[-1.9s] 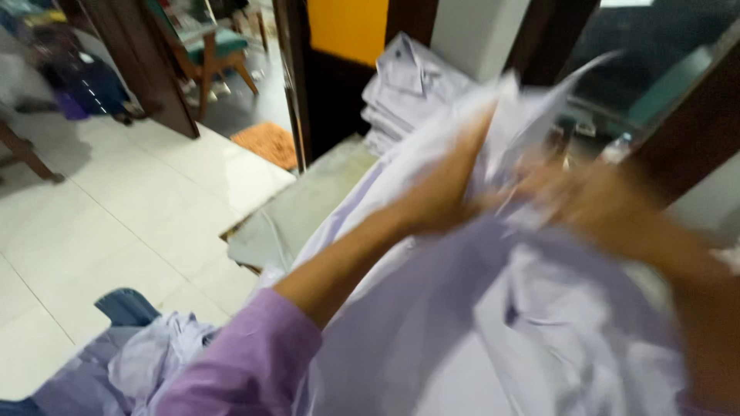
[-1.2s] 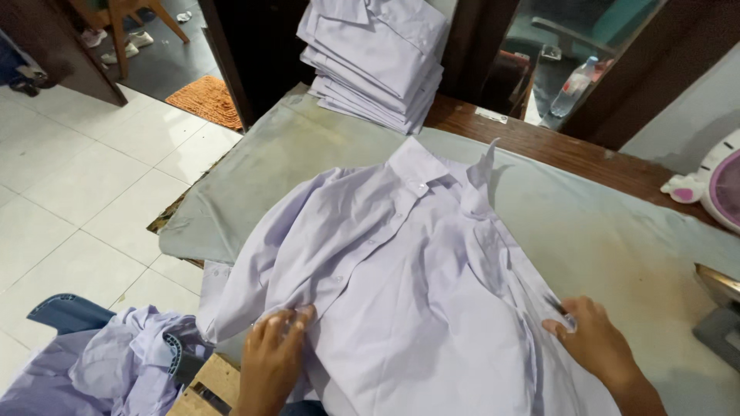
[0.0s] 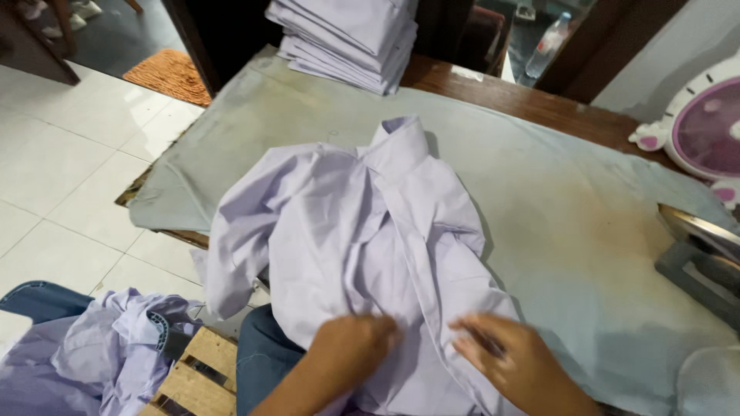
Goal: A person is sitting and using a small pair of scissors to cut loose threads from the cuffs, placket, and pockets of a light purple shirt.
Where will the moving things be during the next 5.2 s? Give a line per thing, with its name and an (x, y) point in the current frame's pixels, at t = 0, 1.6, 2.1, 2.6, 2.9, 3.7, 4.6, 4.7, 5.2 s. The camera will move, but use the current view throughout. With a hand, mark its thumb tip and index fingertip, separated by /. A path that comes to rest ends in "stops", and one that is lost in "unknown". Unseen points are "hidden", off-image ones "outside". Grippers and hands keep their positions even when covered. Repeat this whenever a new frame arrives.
light purple button-up shirt: (364, 260) (396, 248) (397, 247) (404, 252) (386, 255) (383, 267) (392, 232) (391, 231) (372, 240)
small thread scissors: (486, 341) (539, 232) (525, 317) (594, 275) (518, 279) (589, 281) (565, 269) stops
left hand: (397, 339)/(385, 343) (498, 305)/(489, 251) (473, 252)/(474, 262) (316, 272)/(318, 261) (481, 295)/(483, 271) (186, 320)/(189, 300) (351, 141)/(337, 145) (350, 141)/(340, 152) (379, 123)/(376, 108)
right hand: (457, 352)/(454, 339) (529, 234)/(524, 225) (507, 312)/(495, 313) (570, 279)/(564, 278) (504, 275)/(494, 280) (567, 279)/(559, 283) (510, 171)/(514, 174) (517, 166)/(523, 173) (500, 154)/(502, 153)

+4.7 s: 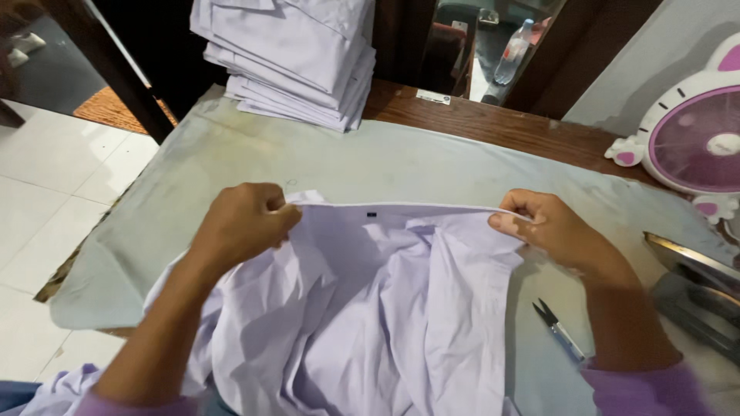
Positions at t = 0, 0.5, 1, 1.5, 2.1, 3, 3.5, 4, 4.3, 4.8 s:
light purple button-up shirt: (358, 312) (344, 301) (338, 296) (355, 289) (349, 300) (350, 292) (355, 294) (356, 317) (359, 316) (338, 322)
small thread scissors: (561, 332) (561, 332) (561, 332) (561, 332) (572, 344) (468, 228) (475, 227) (523, 230) (508, 210) (344, 253)
left hand: (298, 219)/(289, 230) (334, 185)/(328, 169) (420, 242)/(424, 238) (428, 227)/(429, 224) (443, 250)/(438, 243) (437, 235)/(435, 233) (425, 246)/(428, 244) (272, 326)/(259, 306) (359, 291)/(351, 271) (338, 268)/(333, 275)
right hand: (493, 229)/(500, 235) (474, 198)/(476, 196) (467, 222)/(475, 222) (515, 242)/(524, 233) (564, 358)/(576, 353) (469, 249)/(467, 248) (485, 249)/(471, 240) (506, 237)/(506, 239) (487, 221)/(489, 229) (346, 253)/(352, 256)

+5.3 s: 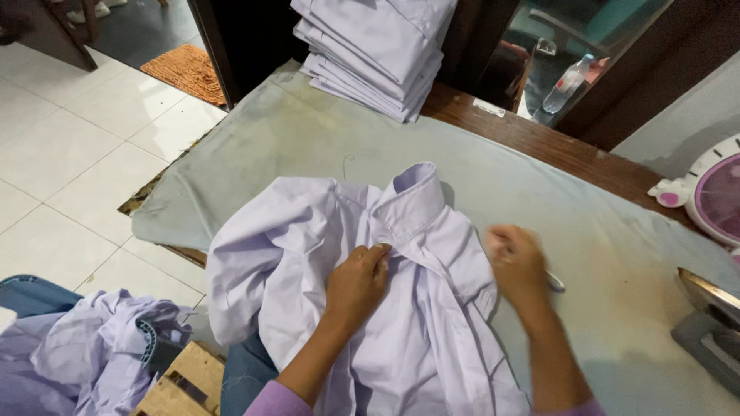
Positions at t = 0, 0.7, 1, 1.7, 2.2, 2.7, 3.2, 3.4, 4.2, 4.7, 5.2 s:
light purple button-up shirt: (376, 306) (372, 313) (376, 319) (383, 312) (380, 304) (370, 296) (370, 305) (367, 292) (372, 301) (370, 299) (366, 302)
left hand: (386, 267)/(388, 259) (432, 261)/(432, 255) (437, 273)/(435, 270) (430, 278)/(424, 276) (391, 248)/(397, 243) (405, 260)/(405, 258) (407, 265)/(407, 267) (402, 262)/(402, 265) (418, 271)/(410, 262) (403, 262)/(402, 255) (396, 267)/(395, 252)
right hand: (489, 247)/(492, 238) (449, 252)/(447, 240) (452, 259)/(457, 263) (452, 278)/(457, 284) (477, 261)/(484, 270) (415, 260)/(426, 249) (413, 267)/(424, 260) (418, 259)/(424, 259) (410, 267)/(414, 262) (409, 272)/(411, 267) (404, 271)/(404, 273)

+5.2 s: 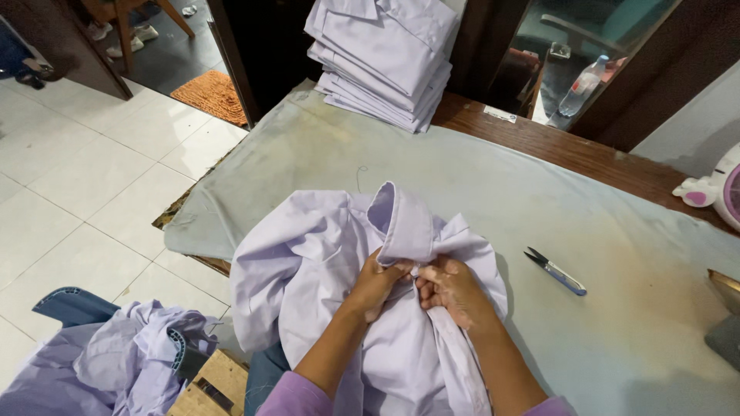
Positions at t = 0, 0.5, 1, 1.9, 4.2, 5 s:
light purple button-up shirt: (382, 306) (383, 309) (391, 316) (404, 311) (392, 250) (386, 279)
left hand: (410, 272)/(409, 258) (416, 285)/(416, 267) (402, 261)/(395, 254) (376, 217)/(382, 202) (248, 163)/(244, 145) (292, 320)/(304, 314)
right hand: (418, 276)/(418, 278) (431, 278)/(429, 280) (424, 279)/(431, 284) (474, 212)/(471, 203) (522, 130)/(533, 96) (585, 318)/(603, 306)

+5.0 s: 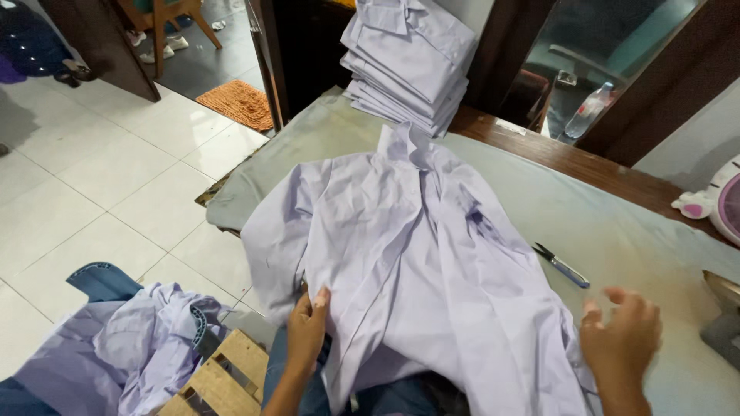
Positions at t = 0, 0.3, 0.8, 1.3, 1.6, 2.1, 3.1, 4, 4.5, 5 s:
light purple button-up shirt: (410, 266) (408, 268) (419, 301) (421, 288) (426, 287) (427, 282) (419, 271) (417, 277) (420, 276) (422, 265)
left hand: (325, 297)/(333, 294) (317, 308)/(312, 333) (424, 322)/(410, 297) (453, 353)/(445, 322) (424, 317)/(433, 320) (407, 197)/(408, 185) (429, 241)/(416, 215) (419, 213)/(424, 198) (398, 224)/(404, 207) (379, 178)/(375, 183)
right hand: (594, 313)/(611, 302) (518, 349)/(517, 319) (445, 299)/(434, 284) (447, 253)/(436, 252) (475, 372)/(489, 380) (568, 399)/(552, 376) (419, 204)/(427, 205) (446, 268)/(439, 258) (434, 244)/(439, 241) (435, 245)/(438, 241)

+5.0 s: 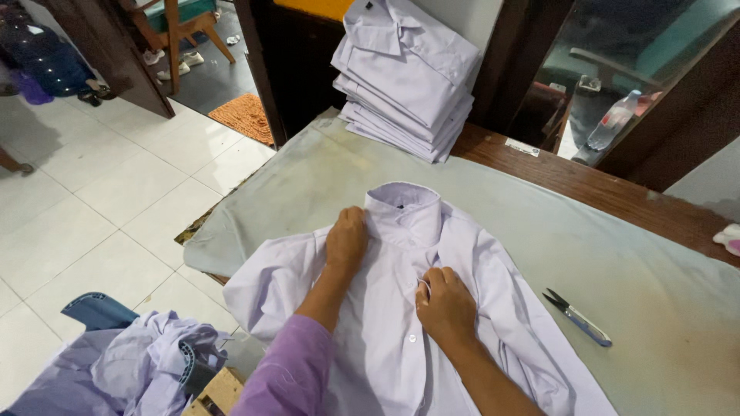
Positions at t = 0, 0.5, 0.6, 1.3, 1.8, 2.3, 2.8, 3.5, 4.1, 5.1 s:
light purple button-up shirt: (410, 318) (410, 326) (408, 328) (405, 320) (405, 331) stops
left hand: (365, 217)/(361, 222) (188, 243)/(196, 243) (100, 273)/(116, 279) (322, 237)/(329, 239) (53, 384)/(95, 403) (377, 309)/(391, 299) (408, 297)/(408, 294) (404, 291)/(407, 292) (416, 288)/(418, 287) (425, 283)/(424, 287)
right hand: (425, 294)/(429, 290) (424, 293)/(430, 291) (423, 293)/(428, 292) (424, 294)/(426, 288) (427, 297)/(425, 289) (431, 300)/(428, 294) (420, 284)/(420, 280) (416, 289)/(416, 283) (420, 291)/(413, 284) (434, 285)/(433, 283)

